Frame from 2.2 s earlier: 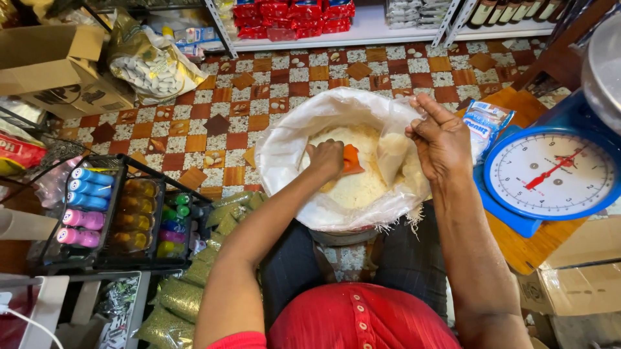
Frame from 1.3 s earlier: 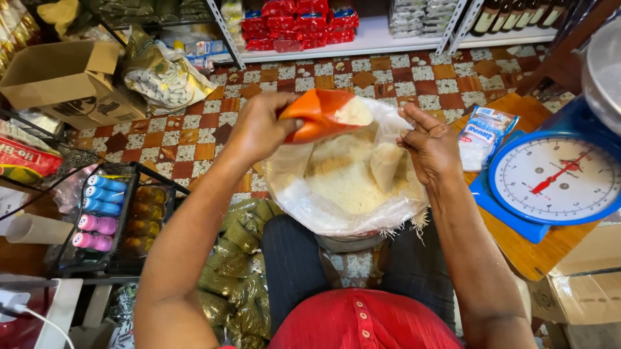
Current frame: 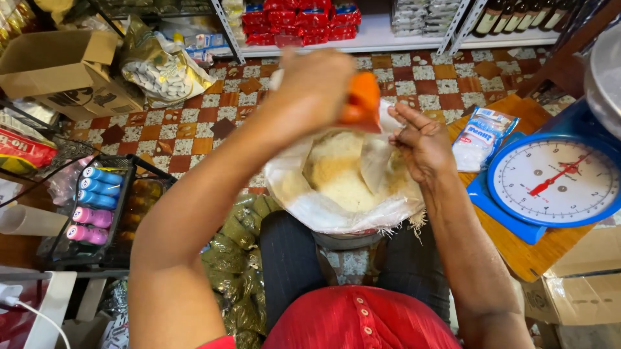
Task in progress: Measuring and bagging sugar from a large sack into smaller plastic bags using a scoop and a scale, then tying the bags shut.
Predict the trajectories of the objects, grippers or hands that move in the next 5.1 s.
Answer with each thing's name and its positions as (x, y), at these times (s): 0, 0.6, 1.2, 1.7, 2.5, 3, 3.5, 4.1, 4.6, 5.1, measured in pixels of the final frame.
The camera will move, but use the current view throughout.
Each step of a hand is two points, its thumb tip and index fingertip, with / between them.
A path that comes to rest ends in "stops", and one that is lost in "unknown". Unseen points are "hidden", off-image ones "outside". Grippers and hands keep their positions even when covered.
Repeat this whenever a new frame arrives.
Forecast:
orange plastic scoop: (360, 102) (339, 177) (354, 180) (326, 150) (369, 104) (371, 74) (324, 109) (351, 155) (348, 157) (320, 114)
small clear plastic bag of sugar: (376, 158) (397, 152) (396, 153) (391, 156) (378, 161) (371, 173) (385, 157) (398, 154) (401, 155) (383, 158)
left hand: (358, 115)/(348, 106) (326, 178)/(332, 166) (345, 178)/(347, 167) (308, 160)/(313, 147) (370, 119)/(354, 115) (446, 100)/(427, 105) (301, 115)/(308, 113) (344, 160)/(342, 155) (335, 162)/(339, 152) (296, 127)/(302, 108)
right hand: (393, 133)/(396, 107) (421, 124)/(431, 96) (422, 128)/(431, 98) (410, 134)/(418, 103) (389, 135)/(397, 105) (386, 137)/(398, 128) (406, 128)/(411, 101) (427, 129)/(436, 100) (422, 135)/(430, 104) (402, 134)/(407, 104)

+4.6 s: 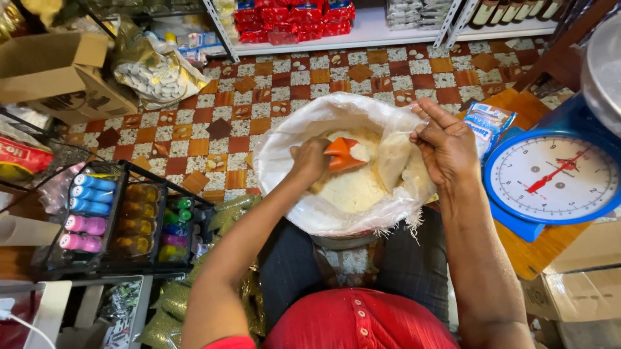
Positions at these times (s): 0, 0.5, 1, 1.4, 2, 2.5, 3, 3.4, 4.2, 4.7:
orange plastic scoop: (343, 155) (310, 114) (342, 107) (329, 70) (317, 91) (331, 156) (334, 158) (314, 125) (369, 120) (322, 78)
small clear plastic bag of sugar: (394, 153) (377, 156) (367, 160) (362, 166) (367, 152) (387, 156) (388, 159) (380, 158) (367, 168) (357, 173)
left hand: (330, 161)/(334, 150) (287, 127)/(293, 108) (319, 115)/(327, 108) (386, 84)/(389, 106) (339, 115)/(311, 113) (329, 159)/(323, 152) (328, 167)/(325, 159) (288, 136)/(294, 123) (376, 89)/(360, 110) (395, 89)/(393, 111)
right hand: (415, 132)/(422, 101) (394, 132)/(399, 101) (380, 134)/(385, 101) (371, 142)/(368, 123) (385, 124)/(386, 100) (410, 129)/(414, 98) (411, 135)/(415, 103) (398, 135)/(400, 105) (375, 142)/(372, 110) (373, 137)/(372, 116)

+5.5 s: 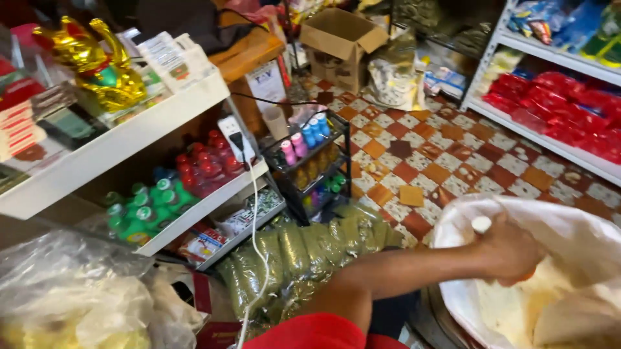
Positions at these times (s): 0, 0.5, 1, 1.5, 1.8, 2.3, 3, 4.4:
orange plastic scoop: (524, 273) (508, 269) (548, 245) outside outside outside outside outside
small clear plastic bag of sugar: hidden hidden (583, 319) (594, 320) (591, 322) (597, 330) outside outside
left hand: (501, 269)/(522, 270) (508, 262)/(500, 271) (499, 235)/(510, 218) (530, 230)/(552, 215) (592, 247)/(613, 239) outside (534, 273)/(529, 267) outside

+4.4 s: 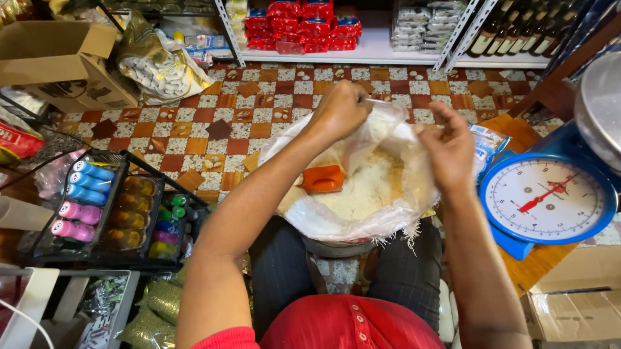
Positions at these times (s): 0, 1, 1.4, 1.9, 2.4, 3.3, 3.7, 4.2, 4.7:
small clear plastic bag of sugar: (364, 141) (369, 145) (373, 149) (369, 155) (375, 146) (378, 173) (368, 168) (371, 155) (370, 162)
left hand: (372, 110)/(373, 111) (365, 111)/(364, 114) (364, 128)/(367, 131) (377, 119)/(384, 120) (324, 122)/(319, 95) (387, 157)/(380, 144) (376, 139)/(369, 146) (317, 104)/(321, 106) (377, 131)/(383, 125)
right hand: (418, 130)/(438, 100) (391, 121)/(388, 120) (394, 122)/(391, 120) (376, 152)/(379, 137) (393, 114)/(390, 109) (391, 140)/(390, 137) (383, 150)/(389, 132) (388, 122)/(386, 129) (394, 131)/(389, 138)

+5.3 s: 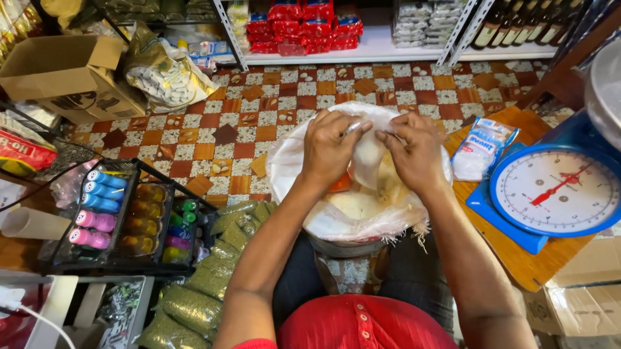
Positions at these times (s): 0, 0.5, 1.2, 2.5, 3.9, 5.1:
small clear plastic bag of sugar: (368, 157) (373, 159) (362, 166) hidden outside outside
left hand: (369, 126)/(364, 126) (375, 119)/(376, 117) (361, 132)/(362, 121) (256, 207)/(243, 202) stops
right hand: (379, 136)/(382, 137) (394, 135)/(397, 136) (386, 142)/(379, 140) unknown

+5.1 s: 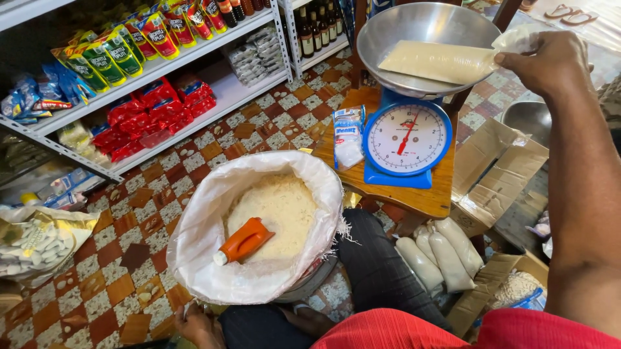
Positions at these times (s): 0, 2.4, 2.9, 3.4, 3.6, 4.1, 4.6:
small clear plastic bag of sugar: (442, 62) (257, 133) (226, 207) (235, 192) (230, 186) (241, 186) (249, 188)
left hand: (195, 302)/(181, 306) (111, 299)/(72, 301) (211, 196)/(186, 171) (221, 173)/(222, 175) (217, 173)/(215, 172) (238, 170)/(232, 161) (239, 163)/(242, 154)
right hand: (497, 60)/(513, 62) (223, 37)/(237, 53) (202, 168)/(221, 169) (237, 170)/(235, 159) (229, 164)/(231, 165) (235, 168)/(234, 167) (239, 182)/(236, 181)

